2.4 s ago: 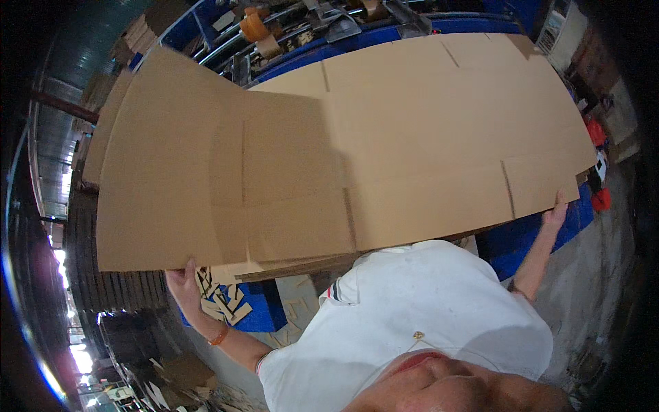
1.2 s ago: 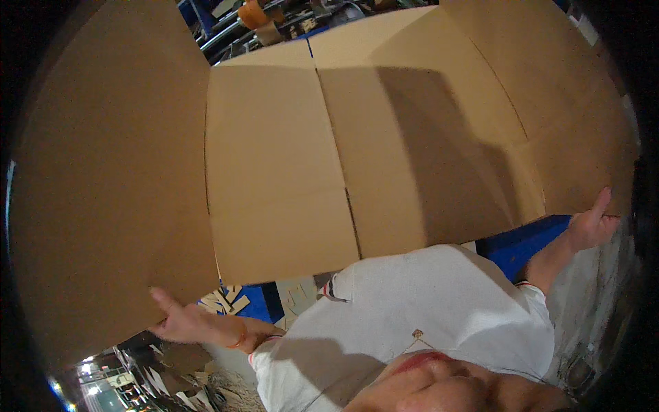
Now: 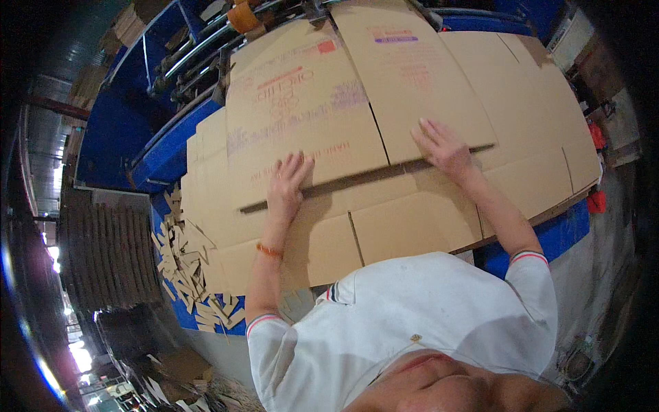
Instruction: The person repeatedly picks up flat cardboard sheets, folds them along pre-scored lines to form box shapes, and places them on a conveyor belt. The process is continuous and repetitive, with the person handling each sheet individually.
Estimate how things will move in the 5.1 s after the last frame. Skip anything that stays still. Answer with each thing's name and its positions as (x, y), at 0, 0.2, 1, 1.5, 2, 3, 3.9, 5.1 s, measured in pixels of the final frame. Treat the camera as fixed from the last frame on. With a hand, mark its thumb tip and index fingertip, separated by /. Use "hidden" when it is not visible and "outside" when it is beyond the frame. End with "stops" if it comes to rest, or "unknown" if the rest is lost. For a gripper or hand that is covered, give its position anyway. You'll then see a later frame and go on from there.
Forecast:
printed cardboard box sheet: (345, 95) (332, 61) (282, 35) (282, 35) (282, 35) hidden hidden hidden
printed cardboard box sheet: (396, 211) (396, 211) (340, 169) (330, 180) (357, 167) (370, 125) (303, 25) (303, 25)
printed cardboard box sheet: hidden hidden hidden hidden hidden (405, 228) (405, 228) (365, 163)
left hand: (294, 180)/(310, 156) (290, 128)/(299, 104) (195, 198)/(186, 210) (120, 288)/(139, 239) (169, 264)/(155, 257) (327, 224)/(347, 199) (211, 196)/(195, 199) (214, 271)/(204, 258)
right hand: (430, 149)/(417, 129) (415, 91)/(406, 71) (468, 141)/(470, 123) (486, 167)/(489, 152) (578, 211)/(575, 207) (443, 203)/(441, 175) (459, 140)/(460, 118) (570, 195)/(574, 192)

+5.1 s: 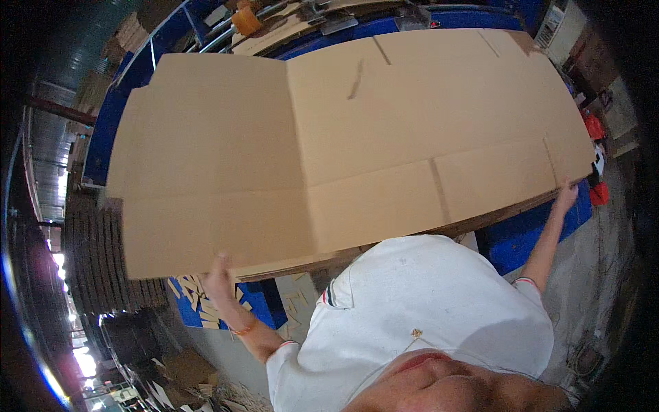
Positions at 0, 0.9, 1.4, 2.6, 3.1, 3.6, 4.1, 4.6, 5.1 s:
printed cardboard box sheet: (355, 149) (345, 121) (341, 106) (235, 67) (235, 67) (235, 67) hidden hidden hidden
printed cardboard box sheet: hidden (391, 208) (391, 208) (339, 147) (332, 156) (331, 161) (323, 163) (312, 179) (336, 168)
left hand: (219, 256)/(209, 246) (312, 211)/(325, 188) (304, 188)/(320, 167) (212, 130)/(207, 144) (154, 230)/(159, 227) (217, 198)/(214, 217) (216, 203)/(213, 215) (224, 238)/(202, 254) (240, 276)/(235, 274)
right hand: (565, 177)/(569, 174) (445, 175)/(448, 137) (403, 176)/(398, 144) (406, 83)/(406, 74) (408, 81)/(408, 73) (406, 78)/(406, 70) (408, 80)/(408, 72) (477, 111)/(481, 98) (536, 158)/(536, 159)

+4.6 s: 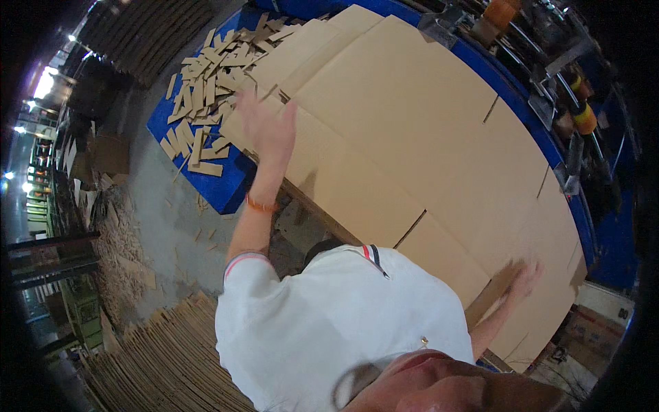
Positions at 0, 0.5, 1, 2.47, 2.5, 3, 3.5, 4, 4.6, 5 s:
printed cardboard box sheet: (427, 170) (446, 185) (471, 207) (503, 143) (503, 140) (499, 124) (520, 72) stops
printed cardboard box sheet: hidden hidden hidden (446, 222) (446, 222) (446, 222) (446, 222) (422, 168) (421, 168) (474, 199)
left hand: (295, 104)/(254, 90) (259, 149)/(255, 139) (275, 128)/(264, 108) (429, 132)/(458, 137) (433, 128)/(462, 134) (445, 112)/(466, 111) (340, 97)/(328, 75) (297, 116)/(283, 114) (300, 171)/(298, 160) (299, 69)/(282, 51)
right hand: (527, 271)/(536, 268) (506, 334)/(504, 333) (491, 364)/(489, 359) (508, 222)/(516, 201) (511, 218)/(518, 196) (513, 203)/(531, 191) (534, 182)/(549, 184) (534, 190)/(544, 186) (508, 350)/(507, 349) (485, 367)/(488, 364)

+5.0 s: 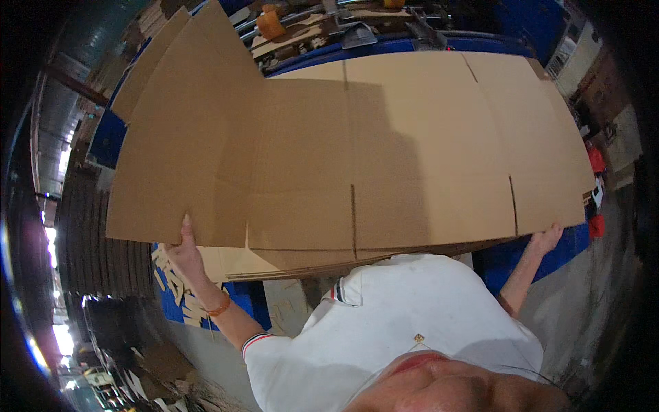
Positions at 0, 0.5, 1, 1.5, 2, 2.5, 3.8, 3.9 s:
printed cardboard box sheet: (348, 160) (360, 134) (359, 101) (312, 44) (312, 44) (312, 44) hidden hidden
printed cardboard box sheet: hidden (397, 208) (397, 208) (397, 208) (338, 161) (348, 168) (357, 126) (357, 123)
left hand: (183, 221)/(172, 219) (268, 207)/(261, 190) (313, 187)/(332, 167) (218, 187)/(200, 181) (196, 179)/(180, 194) (245, 268)/(214, 261) (311, 217)/(331, 195) (311, 210)/(329, 188)
right hand: (556, 219)/(557, 213) (500, 162)/(503, 144) (438, 171)/(430, 148) (445, 141)/(445, 122) (449, 143)/(448, 127) (503, 184)/(512, 174) (424, 200)/(418, 176) (422, 194)/(416, 170)

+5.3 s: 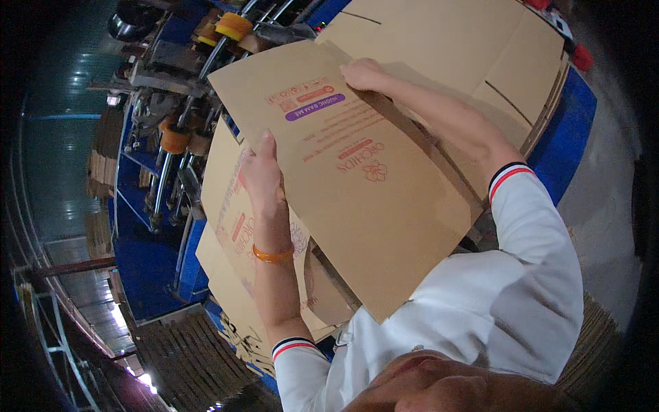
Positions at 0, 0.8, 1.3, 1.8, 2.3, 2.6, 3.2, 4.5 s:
printed cardboard box sheet: (324, 185) (321, 182) (329, 187) (316, 180) (328, 203) (335, 208) (332, 203) (325, 188)
left hand: (268, 134)/(268, 133) (260, 130)/(276, 127) (291, 152)/(297, 153) (281, 148)/(281, 147) (303, 155)/(278, 155) (294, 158)/(277, 154) (363, 282)/(341, 256) (349, 273)/(349, 252)
right hand: (343, 75)/(349, 75) (370, 96)/(394, 116) (368, 92)/(372, 104) (331, 66)/(352, 74) (349, 83)/(349, 70) (348, 100)/(342, 84) (393, 192)/(378, 167) (431, 179)/(402, 173)

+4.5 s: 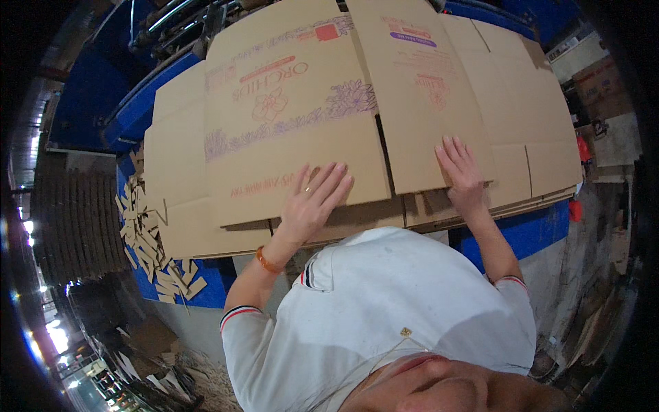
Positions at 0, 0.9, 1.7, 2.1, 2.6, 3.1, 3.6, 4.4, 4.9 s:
printed cardboard box sheet: (345, 108) (335, 126) (327, 84) (426, 59) (398, 50) (377, 73) (348, 32) (347, 36) (337, 50)
left hand: (324, 195)/(348, 172) (271, 145)/(257, 127) (185, 94)/(191, 101) (175, 103)/(183, 96) outside outside unknown
right hand: (449, 168)/(437, 145) (492, 190)/(496, 173) (513, 123)/(536, 111) (565, 137)/(571, 127) (595, 194)/(581, 138) (597, 138)/(580, 93) (571, 97)/(562, 64) (568, 142)/(544, 73) outside

